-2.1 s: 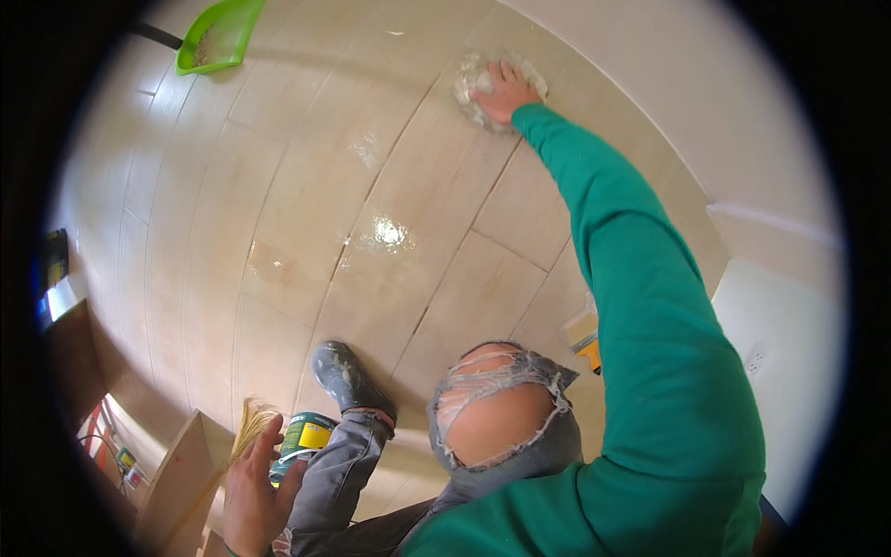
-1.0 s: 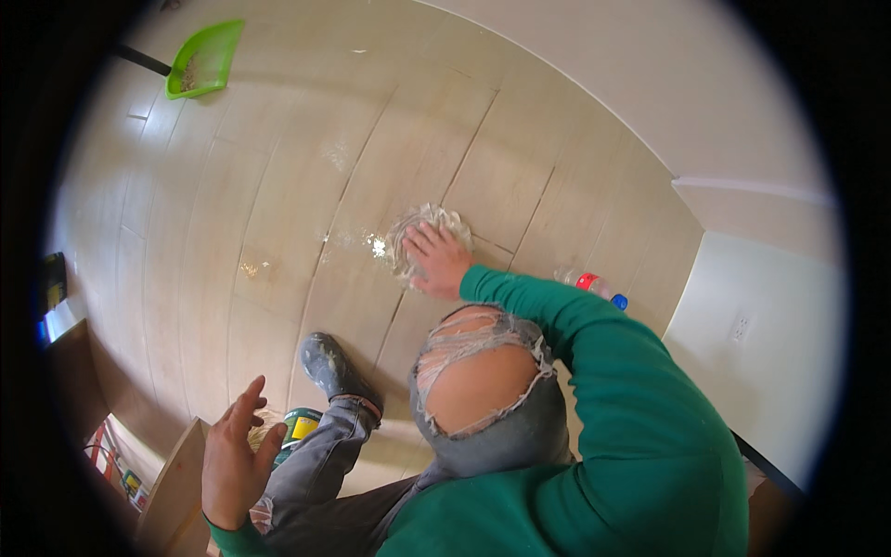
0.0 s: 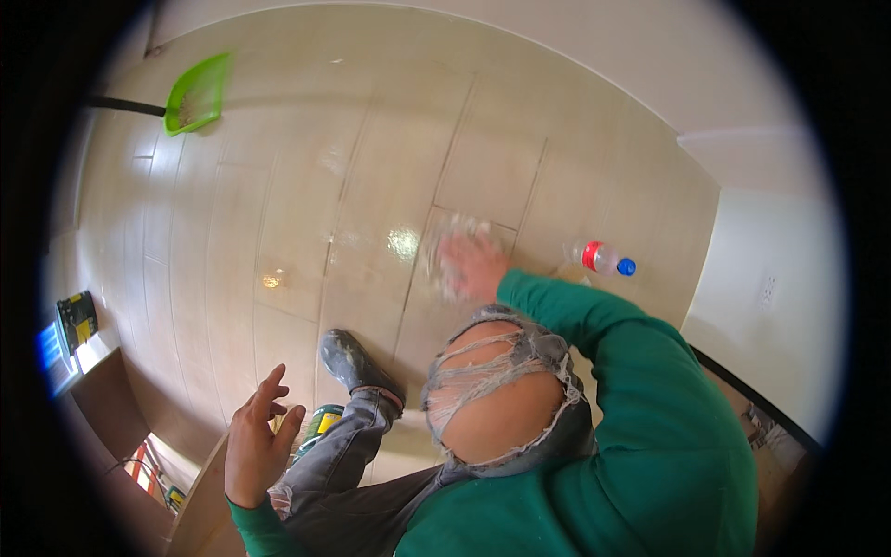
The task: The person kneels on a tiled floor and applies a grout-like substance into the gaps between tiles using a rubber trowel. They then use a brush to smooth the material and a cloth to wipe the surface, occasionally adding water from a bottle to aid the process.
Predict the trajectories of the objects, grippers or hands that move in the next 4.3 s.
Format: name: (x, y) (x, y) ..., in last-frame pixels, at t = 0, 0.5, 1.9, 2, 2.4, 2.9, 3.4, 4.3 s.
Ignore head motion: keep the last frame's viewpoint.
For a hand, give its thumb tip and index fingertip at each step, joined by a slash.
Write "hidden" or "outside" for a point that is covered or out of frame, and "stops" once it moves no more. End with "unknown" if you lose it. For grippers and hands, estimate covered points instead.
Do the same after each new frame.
round off-white cleaning rag: (466, 256) (479, 273) stops
flat blue-gray scraper: hidden (565, 328) (555, 321) (560, 311) (450, 175) (432, 147) (434, 101) (435, 82)
left hand: (302, 414)/(280, 370) (311, 417)/(296, 376) (333, 428)/(321, 385) (335, 428)/(320, 386) (332, 420)/(315, 380) (310, 418)/(293, 374) (302, 414)/(285, 371) (296, 414)/(277, 371)
right hand: (450, 274)/(444, 236) (475, 308)/(481, 269) (556, 336)/(557, 315) (555, 327)/(558, 313) (450, 165)/(459, 170) (436, 135)/(444, 143) (436, 87)/(440, 98) (427, 71)/(430, 75)

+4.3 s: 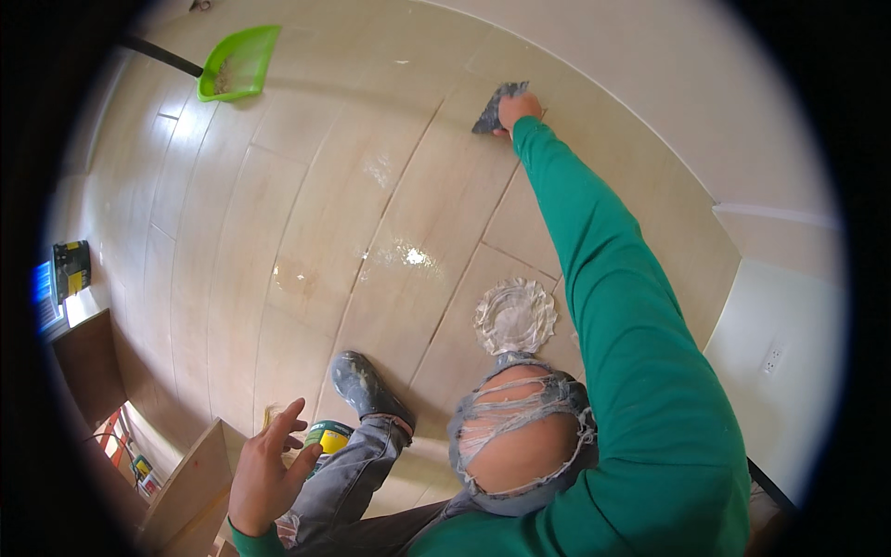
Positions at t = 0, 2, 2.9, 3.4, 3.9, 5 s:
round off-white cleaning rag: (515, 317) (489, 132) (410, 172) (393, 189) (382, 131) (405, 103)
flat blue-gray scraper: (500, 109) (478, 148) (428, 184) (408, 198) (398, 135) (424, 116)
left hand: (321, 452)/(301, 403) (329, 457)/(313, 411) (326, 438)/(301, 390) (328, 444)/(303, 395) (315, 460)/(291, 412) (305, 466)/(276, 416)
right hand: (492, 94)/(493, 98) (473, 158)/(469, 143) (412, 203)/(405, 189) (399, 219)/(384, 202) (382, 150)/(374, 138) (415, 135)/(400, 115)

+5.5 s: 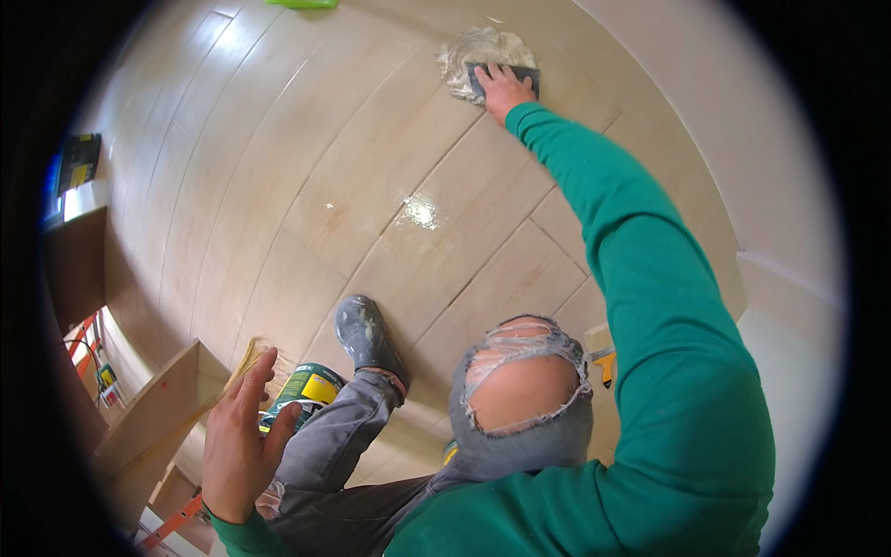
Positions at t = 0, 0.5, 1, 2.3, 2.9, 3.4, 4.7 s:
round off-white cleaning rag: (486, 64) (505, 54) (396, 133) (543, 77) (399, 230) stops
flat blue-gray scraper: (503, 82) (519, 67) (423, 130) (549, 98) (451, 149) (448, 110) (431, 76)
left hand: (296, 414)/(268, 351) (296, 417)/(268, 355) (300, 417)/(272, 348) (308, 440)/(280, 374) (325, 444)/(298, 376) (320, 433)/(295, 360) (327, 452)/(295, 377)
right hand: (486, 101)/(474, 74) (501, 77)/(493, 53) (412, 154)/(391, 133) (535, 107)/(532, 86) (438, 163)/(429, 144) (437, 126)/(430, 125) (436, 77)/(441, 80)

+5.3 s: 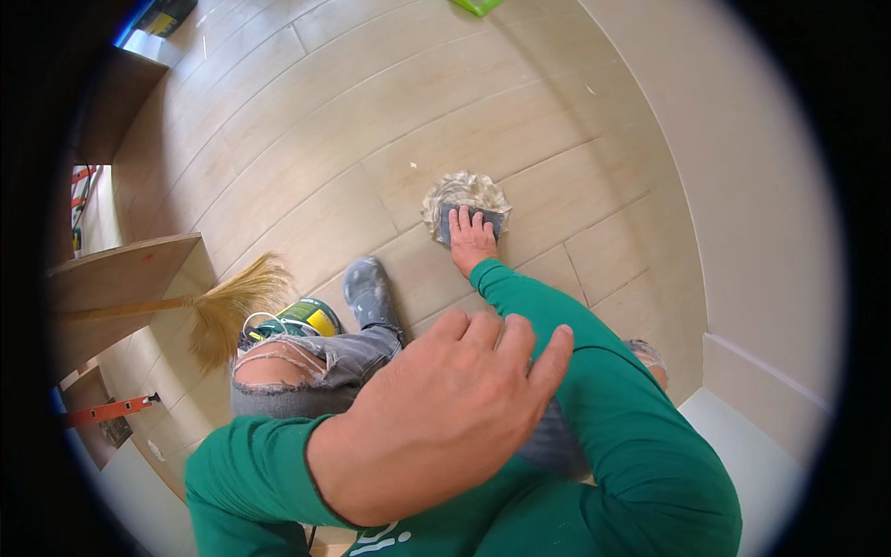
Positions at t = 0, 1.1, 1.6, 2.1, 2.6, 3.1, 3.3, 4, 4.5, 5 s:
round off-white cleaning rag: (465, 206) (452, 221) (453, 182) (420, 157) (461, 119) (451, 139) (416, 246) (534, 197) (521, 241) (448, 295)
flat blue-gray scraper: (471, 223) (438, 163) (463, 191) (421, 162) (455, 125) (441, 151) (421, 257) (525, 206) (515, 250) (448, 306)
left hand: (512, 410)/(555, 341) (440, 395)/(478, 323) (429, 398)/(471, 329) (424, 391)/(472, 323) (401, 406)/(445, 326) (397, 421)/(446, 344) (431, 416)/(489, 342) (457, 436)/(525, 367) (491, 463)/(572, 404) (494, 468)/(570, 435)
right hand: (457, 232)/(457, 211) (436, 175)/(424, 161) (465, 198)/(453, 181) (413, 170)/(411, 158) (448, 142)/(449, 131) (441, 160)/(442, 151) (417, 267)/(416, 248) (524, 215)/(527, 198) (513, 262)/(518, 239) (445, 315)/(443, 291)

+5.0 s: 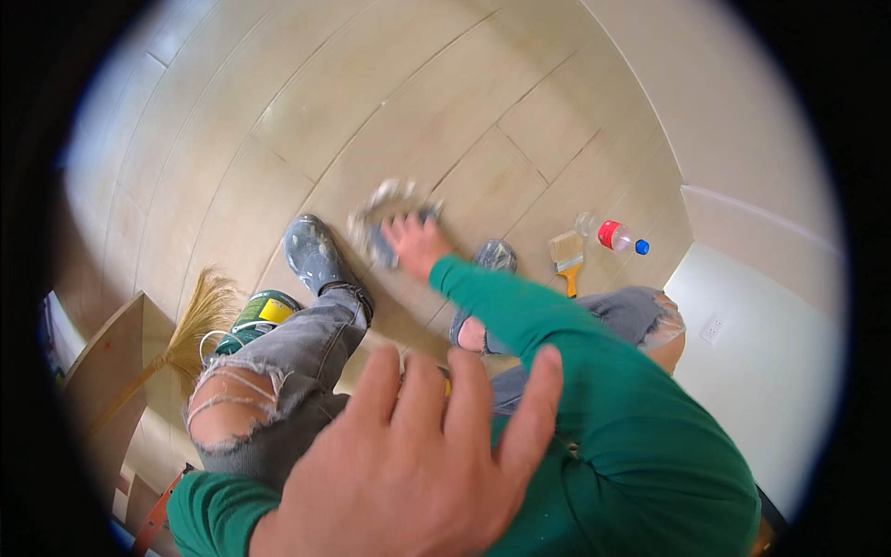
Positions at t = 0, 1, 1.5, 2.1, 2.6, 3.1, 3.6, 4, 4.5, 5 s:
round off-white cleaning rag: (395, 223) (400, 99) (415, 73) (405, 71) (387, 52) (317, 76) (336, 104) (341, 173) stops
flat blue-gray scraper: (400, 234) (407, 111) (412, 86) (409, 77) (387, 60) (311, 86) (339, 121) (340, 107) (334, 104) (329, 107)
left hand: (492, 417)/(579, 342) (408, 418)/(463, 316) (414, 407)/(454, 297) (411, 400)/(461, 305) (424, 389)/(460, 290) (394, 382)/(425, 285) (354, 385)/(375, 290) (385, 413)/(411, 323) (387, 402)/(415, 304) (388, 397)/(415, 293)
right hand: (400, 245)/(389, 220) (406, 116)/(397, 103) (420, 96)/(403, 85) (413, 88)/(396, 84) (390, 75)/(383, 66) (316, 96)/(313, 90) (340, 125)/(327, 117) (351, 110)/(334, 107) (339, 98)/(334, 101) (334, 100)/(331, 102)

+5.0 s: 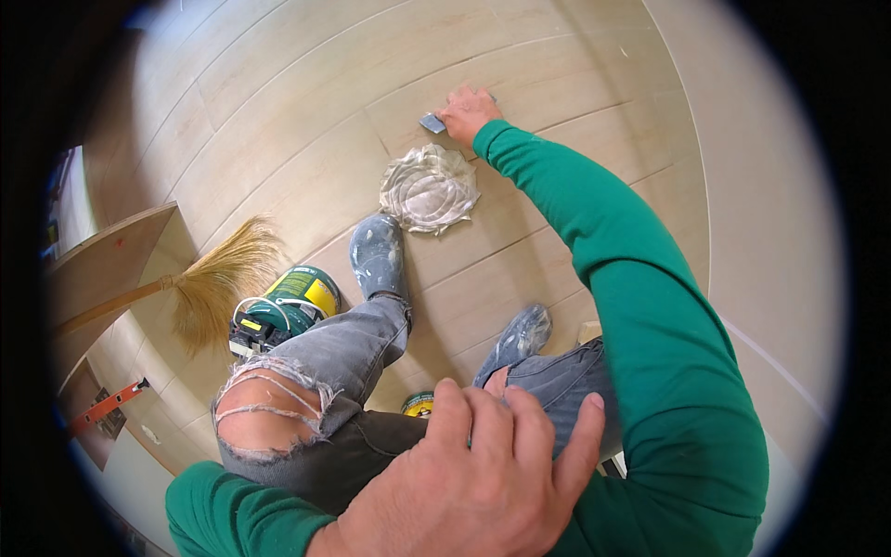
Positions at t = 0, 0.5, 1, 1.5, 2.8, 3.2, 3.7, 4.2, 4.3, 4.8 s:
round off-white cleaning rag: (430, 189) (430, 189) (425, 188) (432, 108) (445, 151) (406, 183) (414, 152) (538, 123) (483, 160) (506, 167)
flat blue-gray scraper: (444, 120) (442, 113) (450, 171) (448, 100) (460, 141) (420, 184) (421, 154) (542, 125) (486, 160) (515, 168)
left hand: (523, 459)/(579, 396) (528, 463)/(579, 402) (532, 472)/(582, 410) (514, 479)/(556, 415) (530, 479)/(576, 411) (541, 469)/(590, 410) (519, 476)/(578, 418) (509, 476)/(579, 400) (521, 478)/(599, 405) (520, 495)/(594, 422)
right hand: (453, 117)/(446, 116) (448, 118)/(443, 114) (452, 178)/(450, 156) (439, 121)/(429, 109) (441, 128)/(439, 125) (404, 175)/(401, 166) (406, 162)/(413, 148) (534, 125)/(540, 122) (481, 165)/(489, 154) (502, 169)/(507, 164)

